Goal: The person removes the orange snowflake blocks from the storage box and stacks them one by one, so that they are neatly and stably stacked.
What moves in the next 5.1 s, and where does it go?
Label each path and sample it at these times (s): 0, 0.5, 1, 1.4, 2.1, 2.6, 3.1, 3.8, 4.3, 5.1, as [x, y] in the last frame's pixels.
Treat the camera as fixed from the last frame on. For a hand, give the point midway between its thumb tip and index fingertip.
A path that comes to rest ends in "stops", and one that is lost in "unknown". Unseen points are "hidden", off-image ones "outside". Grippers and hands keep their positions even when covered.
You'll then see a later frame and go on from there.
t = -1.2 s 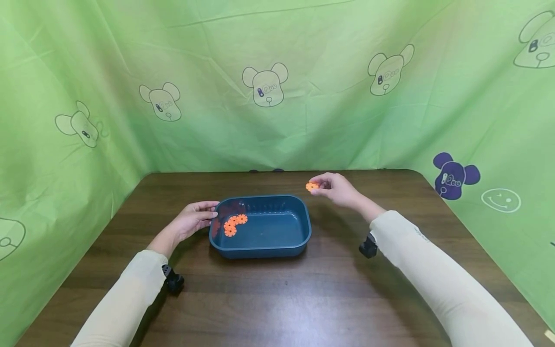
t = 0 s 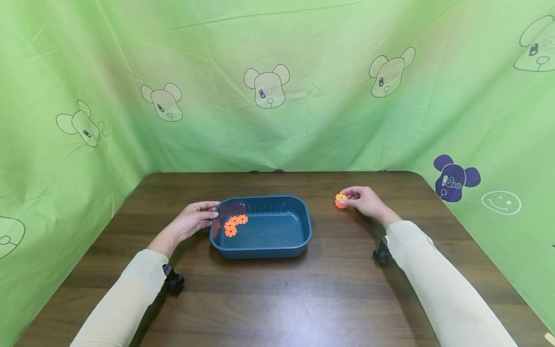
right hand: [355, 198] [355, 201] [355, 201] [355, 202] [351, 193] [324, 188] [290, 195] [253, 215] [244, 222] [242, 225]

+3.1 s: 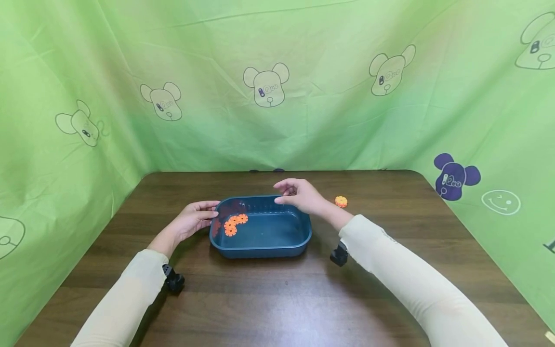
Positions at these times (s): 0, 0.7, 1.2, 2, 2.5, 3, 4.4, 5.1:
orange snowflake block: [229, 226] [229, 226] [229, 226] [228, 226] [229, 225] [229, 227] [230, 222] [239, 217]
right hand: [290, 194] [253, 214] [244, 222] [242, 224] [242, 225] [244, 227] [247, 221] [253, 213]

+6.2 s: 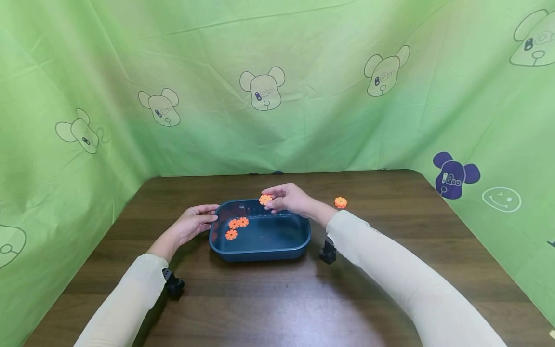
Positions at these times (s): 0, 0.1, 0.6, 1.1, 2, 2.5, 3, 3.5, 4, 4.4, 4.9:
orange snowflake block: [265, 200] [270, 197] [288, 190] [312, 185] [339, 191] [342, 195] [341, 199] stops
right hand: [279, 199] [283, 197] [302, 191] [326, 187] [355, 192] [357, 196] [356, 199] [356, 201] [355, 201] [355, 200] [344, 189]

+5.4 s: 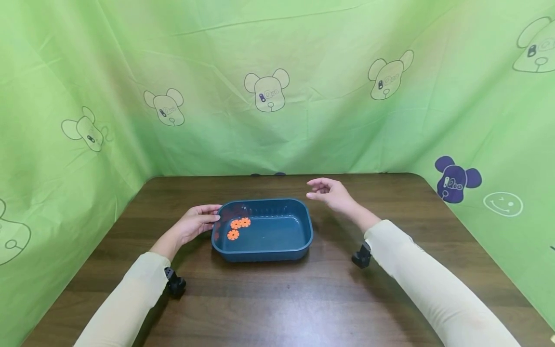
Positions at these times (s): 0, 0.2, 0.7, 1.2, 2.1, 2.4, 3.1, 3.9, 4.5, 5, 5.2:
right hand: [322, 190] [312, 190] [282, 199] [259, 211] [245, 227] [244, 231] [244, 234] [247, 236] stops

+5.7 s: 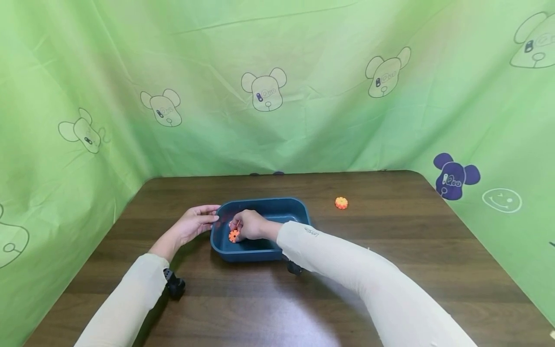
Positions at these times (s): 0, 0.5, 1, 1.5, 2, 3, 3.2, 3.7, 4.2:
orange snowflake block: [234, 235] [237, 231] [246, 222] [260, 210] [275, 200] [318, 189] [326, 188] [339, 190] [342, 195]
right hand: [248, 235] [250, 231] [259, 220] [273, 209] [289, 199] [331, 190] [340, 190] [355, 192] [358, 196]

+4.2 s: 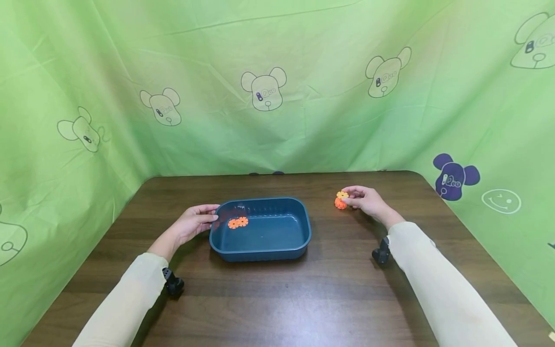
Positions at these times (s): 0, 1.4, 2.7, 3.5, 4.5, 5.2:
right hand: [357, 196] [356, 200] [333, 184] [288, 194] [261, 213] [256, 222]

